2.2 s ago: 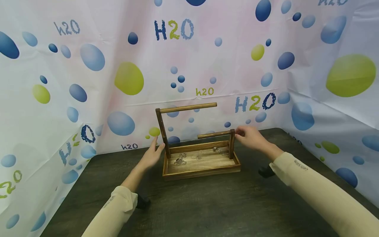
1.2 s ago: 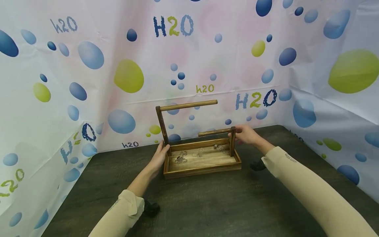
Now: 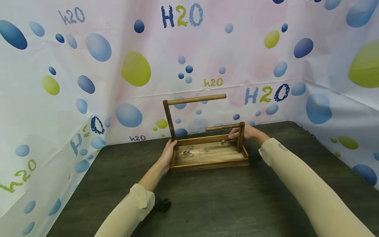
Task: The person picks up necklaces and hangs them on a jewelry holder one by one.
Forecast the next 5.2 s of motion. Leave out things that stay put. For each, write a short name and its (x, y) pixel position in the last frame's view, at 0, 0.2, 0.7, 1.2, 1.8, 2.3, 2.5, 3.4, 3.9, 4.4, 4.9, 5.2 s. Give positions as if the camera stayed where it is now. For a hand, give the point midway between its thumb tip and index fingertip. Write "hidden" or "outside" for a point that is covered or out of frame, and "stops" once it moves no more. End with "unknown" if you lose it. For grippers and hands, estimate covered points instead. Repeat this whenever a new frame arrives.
right hand: (229, 138) (229, 139) (227, 141) (228, 144) (227, 140) (223, 141) (223, 142) (222, 147) (218, 145) (218, 145) (219, 144) (221, 146)

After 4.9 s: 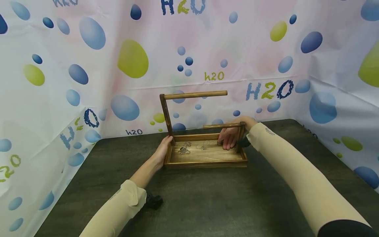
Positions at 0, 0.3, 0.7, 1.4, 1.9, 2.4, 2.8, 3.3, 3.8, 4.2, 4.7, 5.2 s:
thin silver necklace with ring pendant: (219, 144) (219, 144) (220, 145) (220, 146) (219, 147) (219, 148) (219, 146) (221, 146) (221, 146) (221, 146) (222, 144) (225, 128)
right hand: (219, 141) (220, 144) (221, 144) (219, 143) (216, 144) (216, 145) (219, 146) (219, 145) (219, 145) (219, 145) (219, 140) (225, 122)

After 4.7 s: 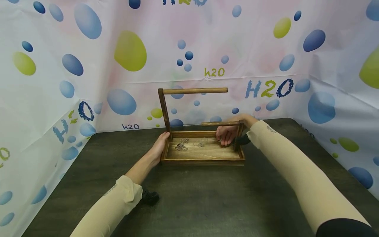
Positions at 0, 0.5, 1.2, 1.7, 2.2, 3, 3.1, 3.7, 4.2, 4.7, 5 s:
thin silver necklace with ring pendant: (220, 142) (224, 126) (227, 111) (229, 101) (232, 93) (227, 92) (226, 92) (225, 91) (223, 92) (208, 97) (200, 98)
right hand: (217, 138) (225, 119) (231, 97) (233, 80) (239, 66) (230, 62) (229, 62) (230, 61) (226, 62) (211, 66) (199, 69)

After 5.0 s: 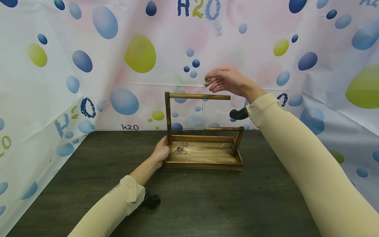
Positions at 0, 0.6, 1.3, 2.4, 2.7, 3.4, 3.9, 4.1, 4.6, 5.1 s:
thin silver necklace with ring pendant: (204, 103) (186, 105) (176, 110) (176, 120) stops
right hand: (207, 76) (187, 78) (178, 81) (177, 97) (177, 104) (177, 133) (183, 137) (185, 139) (183, 145) (182, 152)

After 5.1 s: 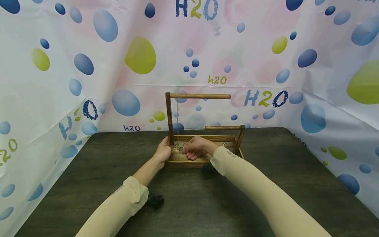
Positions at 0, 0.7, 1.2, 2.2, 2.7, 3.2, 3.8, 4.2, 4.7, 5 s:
silver chain necklace with dark pendant: (182, 150) (185, 150) (185, 147) (188, 149) (187, 149) (186, 143) (188, 136) (189, 127) (193, 117) (198, 112)
right hand: (183, 152) (187, 146) (187, 139) (181, 133) (178, 131) (177, 125) (179, 109) (181, 98) (186, 84) (193, 79)

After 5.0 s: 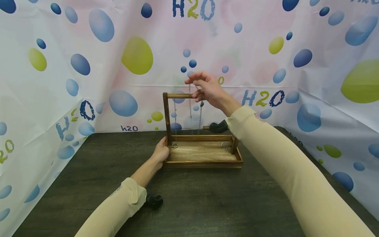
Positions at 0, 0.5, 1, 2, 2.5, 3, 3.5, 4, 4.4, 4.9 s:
silver chain necklace with dark pendant: (195, 112) (210, 109) (228, 107) (241, 106) (238, 108) (228, 109) (223, 109) (217, 110) (213, 110) (208, 110)
right hand: (191, 79) (209, 75) (226, 73) (241, 74) (237, 76) (228, 77) (221, 77) (215, 80) (212, 79) (205, 80)

